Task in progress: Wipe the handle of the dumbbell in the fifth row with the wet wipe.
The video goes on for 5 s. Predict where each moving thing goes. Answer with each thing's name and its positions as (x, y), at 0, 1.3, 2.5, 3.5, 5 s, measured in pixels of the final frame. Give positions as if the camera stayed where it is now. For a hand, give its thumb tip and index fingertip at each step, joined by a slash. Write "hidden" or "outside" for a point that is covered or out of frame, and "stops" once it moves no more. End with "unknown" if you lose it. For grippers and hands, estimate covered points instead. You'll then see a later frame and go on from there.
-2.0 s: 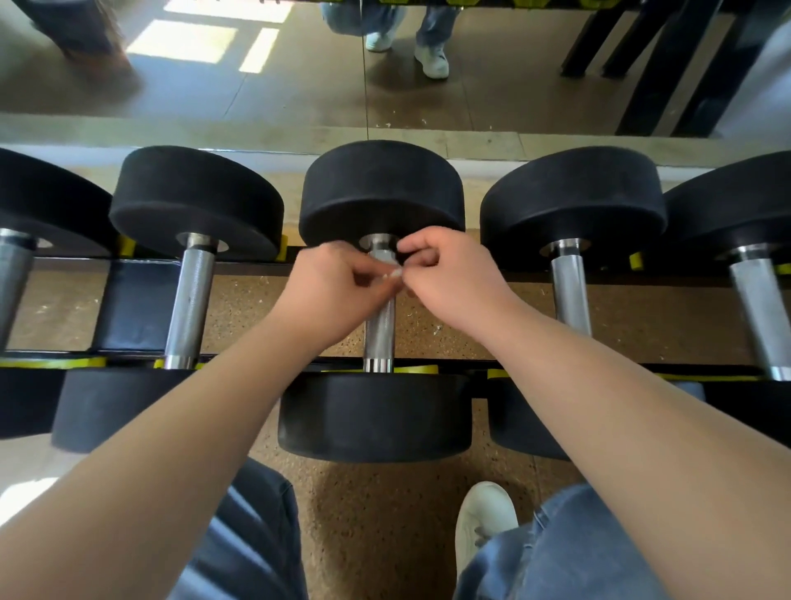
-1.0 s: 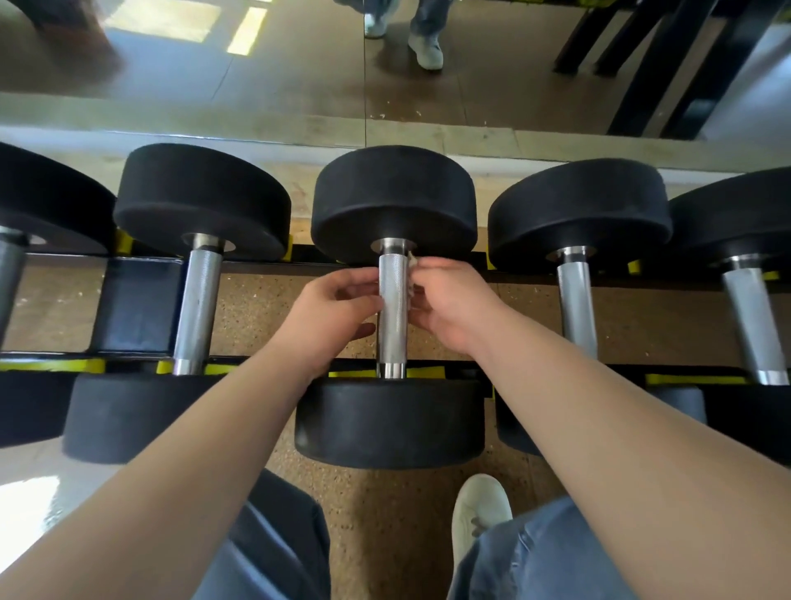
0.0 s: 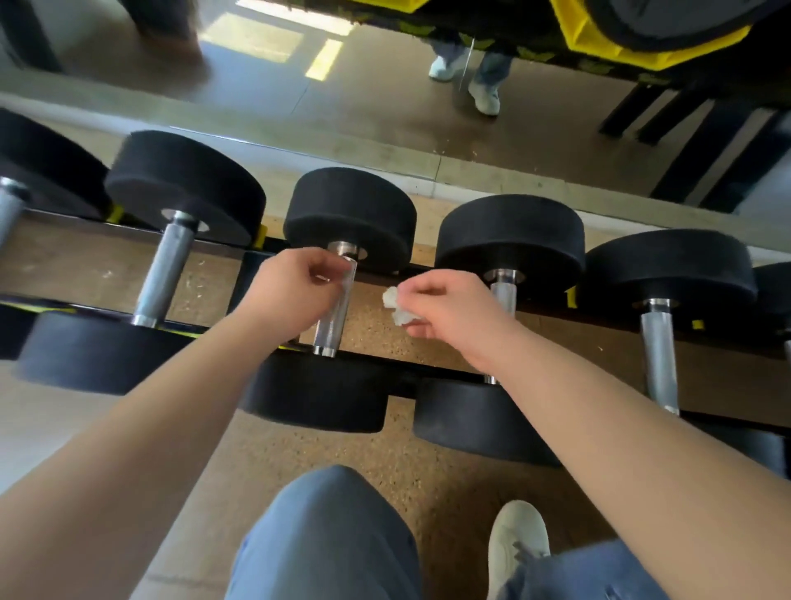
crumpled white wet wipe: (398, 306) (354, 269) (354, 300) (354, 292) (346, 339)
left hand: (337, 279)/(351, 263) (321, 303)/(338, 265) (300, 316)/(329, 283) (290, 312)/(321, 284) (303, 308)/(331, 285)
right hand: (400, 298)/(394, 292) (345, 264)/(347, 261) (353, 299)/(342, 298) (350, 298)/(332, 283) (336, 342)/(345, 342)

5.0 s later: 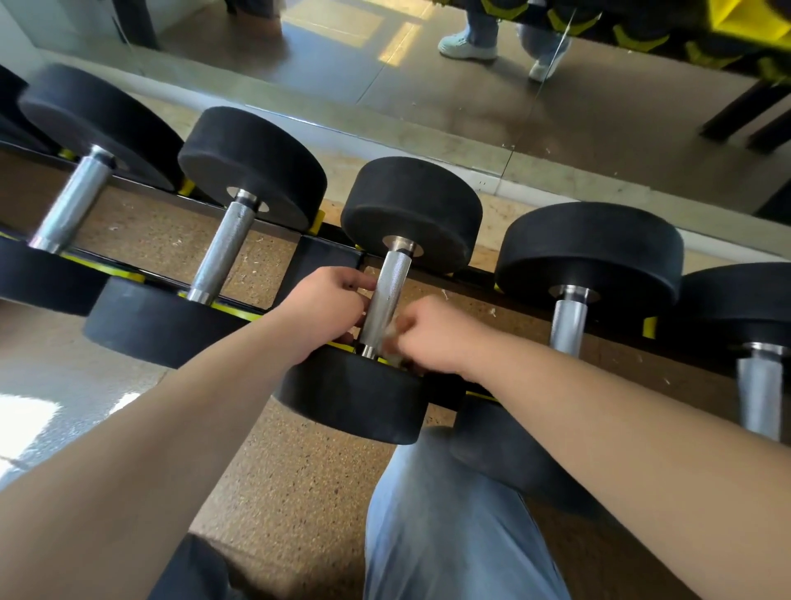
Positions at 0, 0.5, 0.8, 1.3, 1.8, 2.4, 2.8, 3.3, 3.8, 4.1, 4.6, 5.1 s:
crumpled white wet wipe: (391, 340) (391, 309) (394, 263) (397, 253) (391, 251) (381, 264) (388, 248) (383, 254) (377, 276) (391, 268) (386, 266) (379, 291)
left hand: (351, 303)/(382, 282) (351, 300)/(378, 281) (341, 307)/(377, 283) (340, 297)/(374, 283) (344, 288)/(370, 267) (335, 285)/(364, 267) (332, 287)/(366, 269) (337, 286)/(363, 267) (341, 288)/(364, 269) (385, 277)/(381, 279) (378, 251)/(376, 240) (364, 292)/(377, 292)
right hand: (381, 342)/(390, 343) (371, 313)/(372, 308) (394, 256)/(391, 249) (407, 245)/(398, 229) (389, 258)/(381, 242) (381, 269)/(373, 267) (394, 251)/(386, 244) (392, 283)/(374, 253) (407, 274)/(367, 243) (394, 271)/(388, 240) (409, 271)/(396, 259) (390, 283)/(397, 299)

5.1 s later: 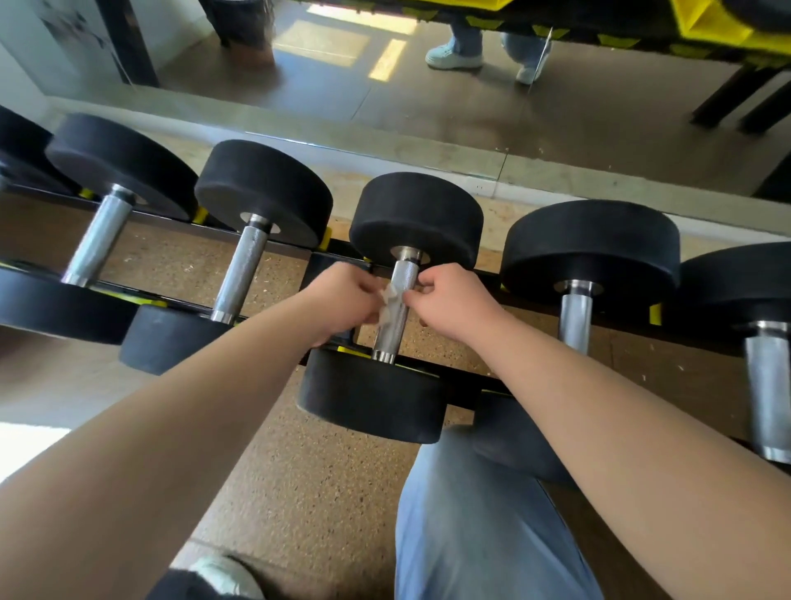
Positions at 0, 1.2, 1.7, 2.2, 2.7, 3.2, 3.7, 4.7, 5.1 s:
crumpled white wet wipe: (392, 298) (382, 312) (390, 283) (390, 273) (396, 280) (399, 316) (398, 344) (391, 339) (361, 339)
left hand: (377, 300)/(389, 300) (386, 296)/(413, 296) (391, 287)/(418, 284) (390, 274)/(401, 275) (408, 275)/(387, 278) (392, 312)/(392, 307) (388, 308)/(388, 285) (385, 311)/(390, 292) (370, 312)/(386, 297)
right hand: (402, 290)/(410, 304) (420, 313)/(423, 287) (425, 309)/(425, 288) (424, 315)/(421, 292) (419, 309)/(418, 293) (369, 318)/(377, 290) (406, 352)/(397, 359) (384, 343)/(393, 328) (362, 353)/(369, 347)

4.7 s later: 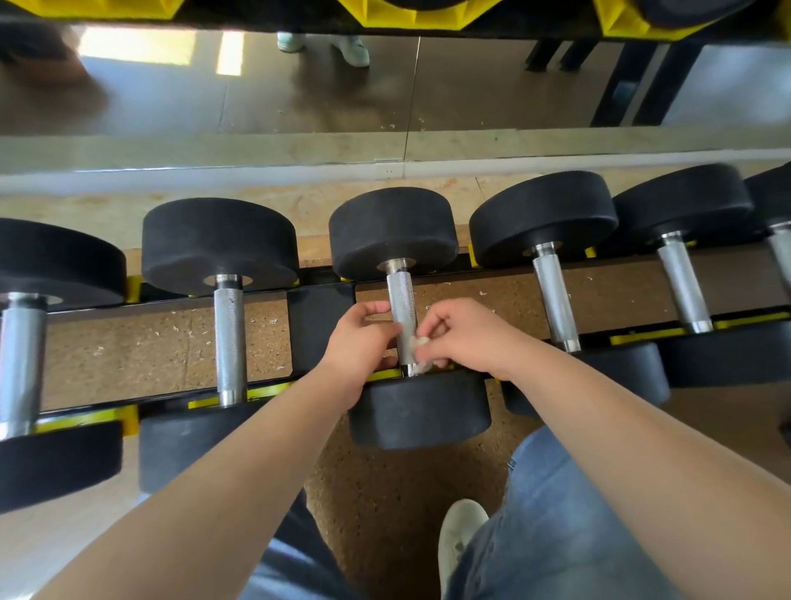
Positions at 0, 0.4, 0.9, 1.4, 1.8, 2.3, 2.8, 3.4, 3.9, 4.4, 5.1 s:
crumpled white wet wipe: (419, 350) (395, 361) (425, 351) (427, 348) (412, 336) (391, 320) (410, 313) (367, 329) (243, 305) (249, 336) (258, 354)
left hand: (399, 326)/(393, 306) (384, 332)/(394, 313) (385, 321)/(392, 312) (385, 337)/(402, 327) (396, 315)/(410, 301) (396, 318)/(398, 314) (426, 311)/(415, 302) (367, 299)/(364, 299) (208, 318)/(198, 306) (219, 341)/(214, 311) (226, 369)/(217, 311)
right hand: (415, 356)/(417, 340) (401, 374)/(406, 365) (433, 350)/(416, 359) (427, 355)/(410, 348) (430, 318)/(415, 296) (429, 326)/(410, 319) (433, 317)/(417, 312) (359, 313)/(358, 288) (243, 304)/(240, 288) (252, 339)/(235, 349) (252, 349)/(235, 344)

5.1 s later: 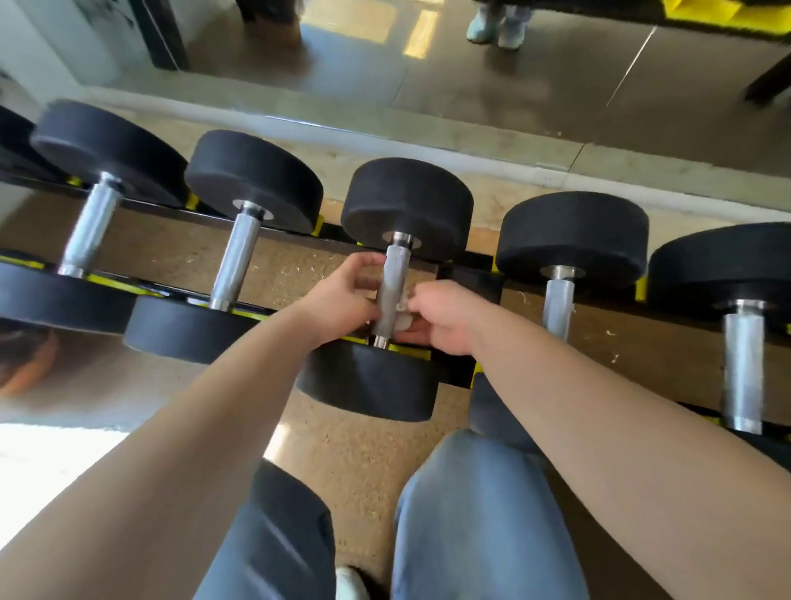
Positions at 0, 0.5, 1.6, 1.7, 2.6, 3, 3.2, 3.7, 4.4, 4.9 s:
crumpled white wet wipe: (403, 313) (410, 264) (376, 276) (374, 265) (384, 298) (381, 275) (385, 310) (387, 307) (387, 264) (380, 277)
left hand: (380, 316)/(388, 264) (376, 318)/(388, 264) (368, 298)/(385, 267) (369, 298)/(385, 266) (371, 284)/(376, 287) (364, 274)/(374, 271) (373, 286)/(379, 286) (370, 289)/(374, 293) (370, 274)/(375, 276) (379, 284)/(378, 272)
right hand: (401, 307)/(386, 297) (401, 266)/(399, 262) (381, 276)/(380, 282) (375, 274)/(377, 263) (371, 295)/(378, 292) (383, 280)/(379, 258) (384, 307)/(373, 298) (377, 288)/(382, 287) (400, 248)/(395, 241) (390, 271)/(390, 262)

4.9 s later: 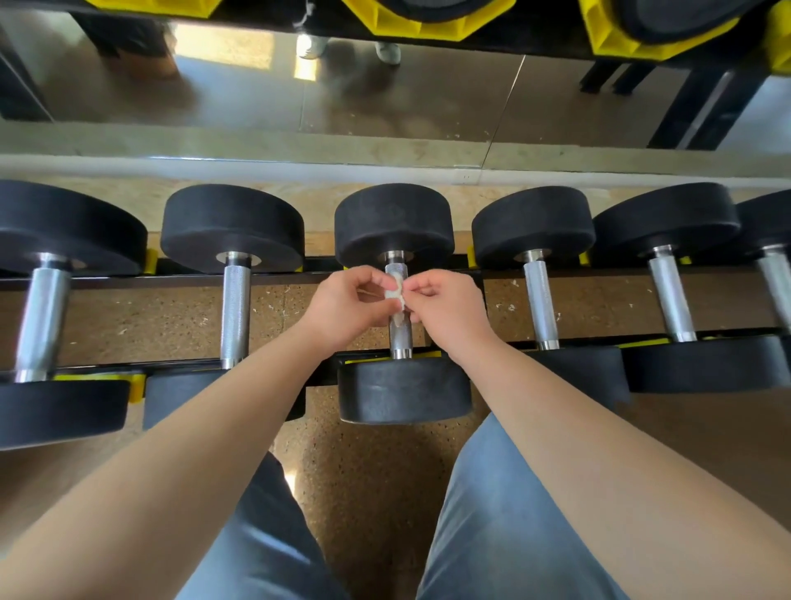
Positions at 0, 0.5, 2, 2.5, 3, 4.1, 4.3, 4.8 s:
crumpled white wet wipe: (395, 294) (405, 339) (393, 284) (382, 293) (381, 294) (403, 291) (423, 281) (415, 285)
left hand: (395, 302)/(393, 290) (401, 347)/(400, 342) (387, 280)/(392, 284) (380, 296)/(397, 285) (382, 285)/(404, 276) (395, 286)/(397, 291) (385, 283)/(384, 284) (397, 307)/(384, 292)
right hand: (403, 287)/(400, 279) (429, 297)/(406, 286) (426, 287)/(413, 283) (427, 284)/(416, 283) (431, 286)/(418, 283) (388, 296)/(391, 271) (418, 286)/(415, 281) (407, 294)/(392, 281)

